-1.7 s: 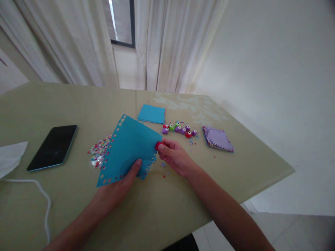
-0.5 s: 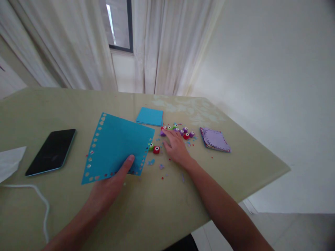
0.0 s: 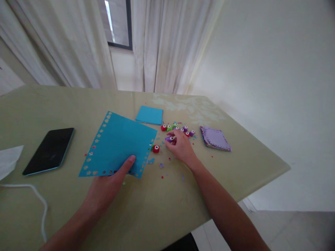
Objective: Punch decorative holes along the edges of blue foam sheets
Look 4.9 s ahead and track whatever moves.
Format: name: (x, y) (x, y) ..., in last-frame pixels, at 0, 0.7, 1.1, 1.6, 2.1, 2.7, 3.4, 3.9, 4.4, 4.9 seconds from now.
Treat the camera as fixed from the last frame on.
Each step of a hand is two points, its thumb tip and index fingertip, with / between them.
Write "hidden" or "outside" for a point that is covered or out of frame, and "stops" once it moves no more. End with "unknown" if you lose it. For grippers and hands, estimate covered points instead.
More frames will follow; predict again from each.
blue sheet with punched edges: (119, 146) (123, 148) (125, 149) (127, 150) (126, 152) (119, 147) (119, 138) (123, 140) stops
purple craft punch: (170, 139) (161, 143) (159, 141) (158, 143) (156, 145) (165, 145) (162, 145) stops
red craft punch: (187, 135) (187, 135) (187, 135) (187, 135) (187, 135) (187, 135) (187, 137) (164, 142) stops
left hand: (130, 156)/(124, 146) (132, 158)/(125, 146) (132, 161)/(132, 156) (132, 162)/(133, 162) (134, 162)/(132, 156) (131, 156)/(125, 152) (131, 152)/(127, 158) (130, 153)/(125, 166) (130, 153)/(126, 167) (131, 153)/(127, 170)
right hand: (167, 141)/(165, 136) (163, 136)/(159, 141) (161, 139)/(160, 139) (158, 142)/(158, 142) (155, 143)/(156, 144) (165, 146)/(162, 138) (183, 138)/(183, 136) (159, 150)/(161, 141) (159, 152)/(162, 140) (159, 153)/(161, 140)

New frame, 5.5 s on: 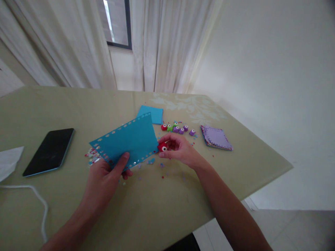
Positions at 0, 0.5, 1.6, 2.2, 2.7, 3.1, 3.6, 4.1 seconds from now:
red craft punch: (162, 147) (160, 149) (159, 148) (162, 142) (167, 142) (171, 141) stops
red craft punch: (164, 127) (164, 127) (164, 127) (164, 127) (164, 127) (164, 127) (165, 130) (164, 141)
right hand: (159, 157)/(160, 144) (157, 156)/(159, 145) (155, 152)/(156, 146) (157, 144)/(157, 138) (165, 141)/(165, 142) (169, 131)/(166, 123) (164, 133)/(165, 128) (159, 148)/(162, 142)

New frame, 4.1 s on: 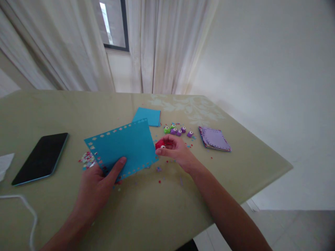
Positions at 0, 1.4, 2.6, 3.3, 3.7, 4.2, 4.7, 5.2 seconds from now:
red craft punch: (160, 145) (157, 152) (155, 153) (169, 135) (161, 144) stops
green craft punch: (167, 130) (167, 130) (167, 130) (167, 130) (167, 130) (167, 136) (160, 139) (155, 145)
right hand: (155, 152)/(158, 145) (152, 156)/(153, 151) (149, 161)/(151, 154) (166, 138)/(165, 131) (162, 137)/(159, 136) (168, 136)/(164, 133) (159, 140)/(158, 135) (153, 149)/(152, 139)

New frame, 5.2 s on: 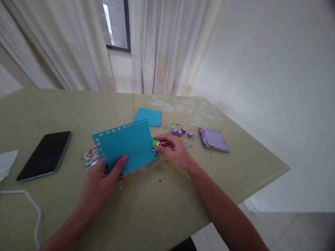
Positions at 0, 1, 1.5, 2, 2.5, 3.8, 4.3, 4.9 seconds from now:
green craft punch: (156, 144) (155, 147) (155, 149) (167, 133) (166, 144) hidden hidden hidden
purple craft punch: (174, 132) (174, 132) (174, 132) (174, 132) (174, 132) (160, 143) (158, 146) (156, 147)
right hand: (154, 148)/(153, 139) (153, 151)/(153, 145) (151, 154)/(154, 145) (164, 138)/(166, 128) (165, 141)/(164, 137) (159, 140)/(157, 140) (154, 146)/(156, 142) (153, 147)/(154, 143)

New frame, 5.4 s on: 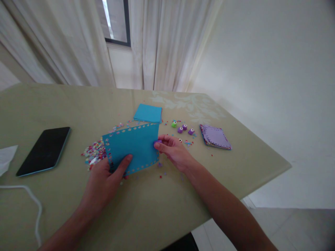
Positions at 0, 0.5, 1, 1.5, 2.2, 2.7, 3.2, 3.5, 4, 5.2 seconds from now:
blue sheet with punched edges: (133, 149) (129, 144) (128, 144) (128, 144) (132, 147) (133, 148) (135, 149) (137, 150) (137, 150) (129, 145)
purple craft punch: (158, 144) (166, 132) (171, 138) (174, 140) stops
purple craft punch: (180, 130) (180, 130) (180, 130) (182, 130) (163, 138) (163, 138) (160, 140) (160, 142) (160, 144) (167, 139)
purple craft punch: (191, 131) (191, 131) (191, 131) (191, 131) (191, 131) (191, 131) (191, 131) (191, 131) (191, 131) (184, 130)
right hand: (154, 145)/(155, 141) (162, 136)/(164, 128) (171, 136)/(169, 133) (179, 132)/(179, 130) (158, 144)/(159, 134) (157, 144)/(158, 133) (157, 144)/(158, 137) (156, 145)/(156, 139) (155, 146)/(156, 144) (179, 132)/(177, 128)

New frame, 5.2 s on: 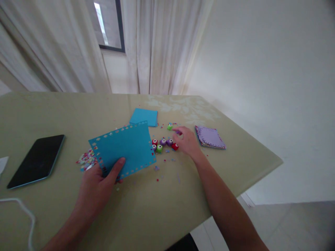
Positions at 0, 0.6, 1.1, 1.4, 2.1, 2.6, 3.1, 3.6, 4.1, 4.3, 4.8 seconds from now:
blue sheet with punched edges: (125, 150) (126, 150) (129, 153) (132, 154) (133, 155) (127, 152) (126, 150) (125, 151) (127, 151) (129, 153) (132, 154)
purple craft punch: (179, 132) (177, 132) (157, 143) (156, 145) (156, 145) (160, 136) (164, 154) (163, 157) stops
purple craft punch: (177, 130) (177, 130) (177, 130) (177, 130) (177, 130) (177, 130) (177, 130) (178, 131) (170, 133) (160, 136) (159, 139)
left hand: (125, 159)/(119, 175) (126, 160)/(119, 176) (128, 163)/(120, 177) (129, 165)/(120, 179) (130, 164)/(122, 178) (127, 161)/(120, 176) (126, 160)/(121, 171) (126, 160)/(119, 174) (126, 161)/(118, 179) (128, 162)/(118, 181) (128, 164)/(119, 180)
right hand: (175, 134)/(172, 131) (174, 132)/(173, 128) (152, 148)/(157, 139) (153, 149)/(154, 143) (152, 147)/(154, 140) (157, 141)/(157, 133) (165, 158)/(161, 152) (178, 135)/(174, 130) (167, 134)/(168, 132) (160, 139)/(159, 134) (156, 140)/(155, 137)

